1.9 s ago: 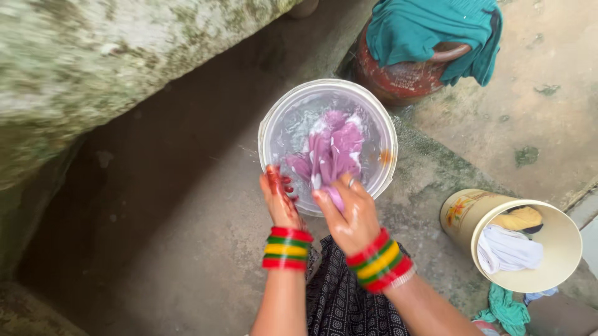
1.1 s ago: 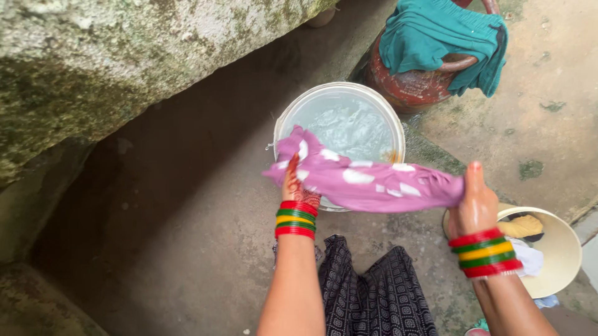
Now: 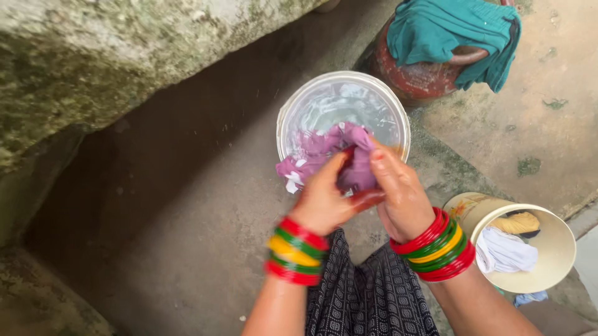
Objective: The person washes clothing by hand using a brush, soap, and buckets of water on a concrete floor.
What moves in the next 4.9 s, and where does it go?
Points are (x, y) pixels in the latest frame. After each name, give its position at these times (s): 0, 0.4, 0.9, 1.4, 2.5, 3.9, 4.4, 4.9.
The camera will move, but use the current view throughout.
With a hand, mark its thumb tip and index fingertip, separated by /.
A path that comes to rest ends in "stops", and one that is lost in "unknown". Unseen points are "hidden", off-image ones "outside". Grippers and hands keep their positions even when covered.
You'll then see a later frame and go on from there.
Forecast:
pink garment with white patches: (336, 157) (371, 161) (337, 151) (342, 159) (359, 157) (346, 132) (360, 156) (386, 222)
left hand: (376, 194)/(360, 157) (279, 185)/(284, 169) (329, 155)/(322, 144) (327, 149)/(316, 134) (336, 155)/(335, 151) (327, 153)/(320, 144) (320, 186)/(312, 138) (342, 172)/(316, 148)
right hand: (385, 153)/(361, 137) (462, 169)/(480, 121) (346, 154)/(349, 141) (364, 137)/(367, 137) (423, 156)/(417, 156) (365, 153)/(371, 143) (356, 176)/(344, 173) (472, 246)/(462, 242)

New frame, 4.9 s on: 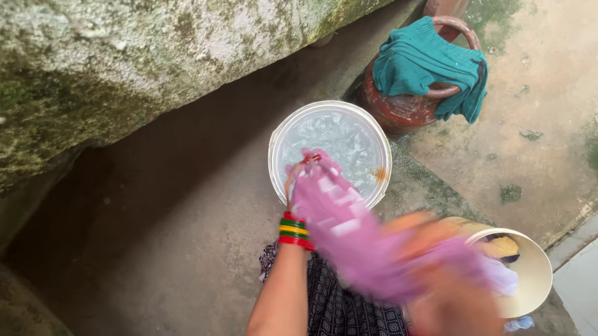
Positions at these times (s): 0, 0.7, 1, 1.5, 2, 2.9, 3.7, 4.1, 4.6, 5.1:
pink garment with white patches: (364, 238) (347, 170) (352, 189) (362, 212) (338, 199) (350, 217) (367, 178) (419, 157) (387, 158) (491, 220)
left hand: (328, 191)/(305, 167) (309, 120)/(295, 93) (352, 130)/(328, 110) (353, 138)/(373, 121) (360, 160)/(347, 139) (352, 175)/(355, 154) (327, 176)/(329, 163) (346, 183)/(333, 166) (327, 175)/(336, 181) (445, 225)/(437, 227)
right hand: (428, 256)/(420, 253) (400, 151)/(336, 135) (348, 176)/(327, 180) (389, 218)/(361, 231) (315, 194)/(326, 182) (347, 227)/(332, 229) (355, 170)/(349, 168) (369, 158)/(384, 154) (348, 178)/(351, 176) (469, 228)/(462, 225)

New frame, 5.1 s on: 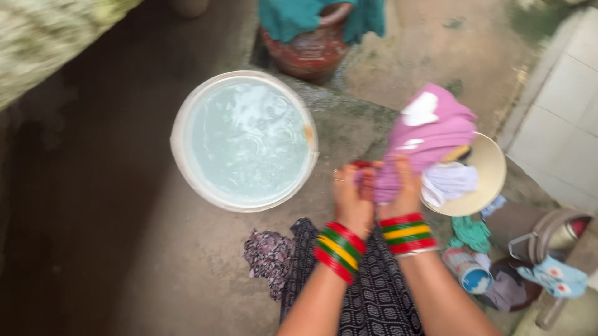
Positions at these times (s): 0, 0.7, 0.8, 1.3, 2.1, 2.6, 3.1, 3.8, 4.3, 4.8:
pink garment with white patches: (422, 138) (456, 167) stops
black and mauve patterned garment: (269, 259) (269, 259) (269, 259) (265, 256) (299, 258) (242, 200) (264, 200) (238, 167) (239, 156) (227, 154)
left hand: (372, 170)/(369, 172) (340, 223)/(340, 216) (314, 234)/(314, 228) (263, 262)/(246, 268) (288, 270)/(290, 249) (191, 220)/(177, 217) (264, 200)/(182, 169) (190, 193)/(183, 196) (282, 171)/(282, 168) (267, 174)/(261, 190)
right hand: (401, 159)/(396, 156) (352, 189)/(346, 187) (316, 203)/(311, 203) (269, 245)/(274, 235) (318, 243)/(311, 227) (330, 139)/(317, 111) (292, 121)/(282, 126) (311, 116)/(303, 105) (297, 168)/(287, 166) (250, 213)/(243, 209)

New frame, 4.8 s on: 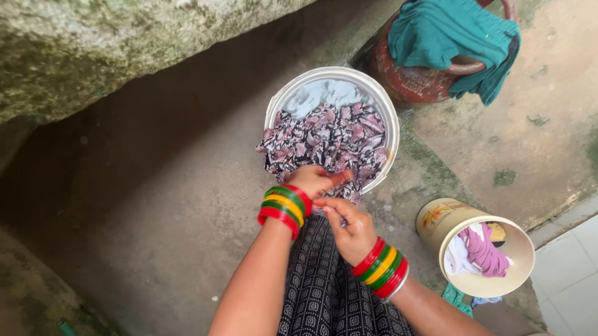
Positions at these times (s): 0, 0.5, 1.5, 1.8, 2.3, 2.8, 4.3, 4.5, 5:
black and mauve patterned garment: (327, 147) (313, 145) (332, 144) (333, 124) (337, 117) (332, 149) (344, 172) (312, 174) (326, 183)
left hand: (342, 179)/(324, 188) (337, 188)/(347, 163) (318, 169)/(312, 151) (336, 153)/(328, 132) (317, 163)/(320, 131) (323, 174)/(316, 160) (330, 205)/(325, 142) (269, 205)/(253, 152) (328, 186)/(327, 136)
right hand: (326, 210)/(319, 202) (360, 162)/(355, 124) (346, 156)/(345, 149) (342, 149)/(340, 140) (346, 151)/(336, 131) (346, 165)/(347, 164) (332, 180)/(340, 135) (349, 165)/(364, 130) (389, 170)/(386, 72)

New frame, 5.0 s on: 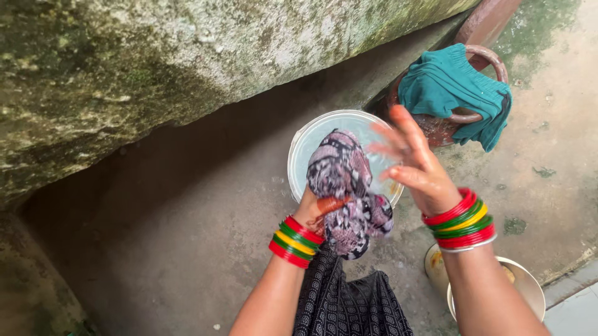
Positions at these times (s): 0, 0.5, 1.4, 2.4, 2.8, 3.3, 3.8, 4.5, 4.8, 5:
black and mauve patterned garment: (344, 191) (358, 204) (353, 225) (362, 235) (372, 241) (348, 216) (453, 256) (494, 299) stops
left hand: (345, 199)/(345, 162) (345, 167)/(359, 160) (361, 181)/(360, 169) (344, 170)/(386, 160) (398, 196)/(396, 196) (367, 187)/(370, 174) (433, 238)/(427, 222) outside outside outside
right hand: (394, 182)/(394, 114) (339, 217)/(337, 202) (342, 239)/(341, 236) (377, 271)/(346, 264) (385, 253)/(348, 248) (335, 218)/(339, 229) (454, 277)/(460, 275) outside outside outside

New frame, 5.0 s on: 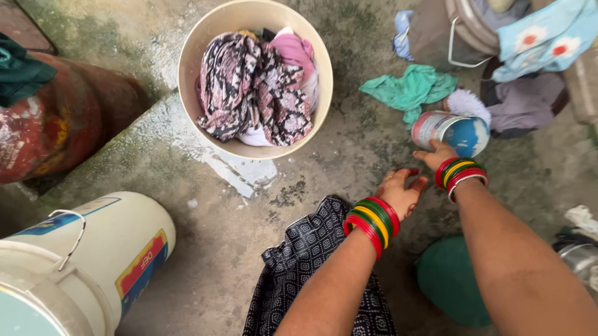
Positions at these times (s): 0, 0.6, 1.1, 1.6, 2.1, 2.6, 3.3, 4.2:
small paint tub with blue interior: (452, 134) (433, 232) outside outside hidden hidden hidden hidden
left hand: (427, 179)/(421, 173) (413, 249)/(390, 220) outside outside unknown
right hand: (418, 152)/(431, 141) (398, 272)/(392, 255) outside outside unknown

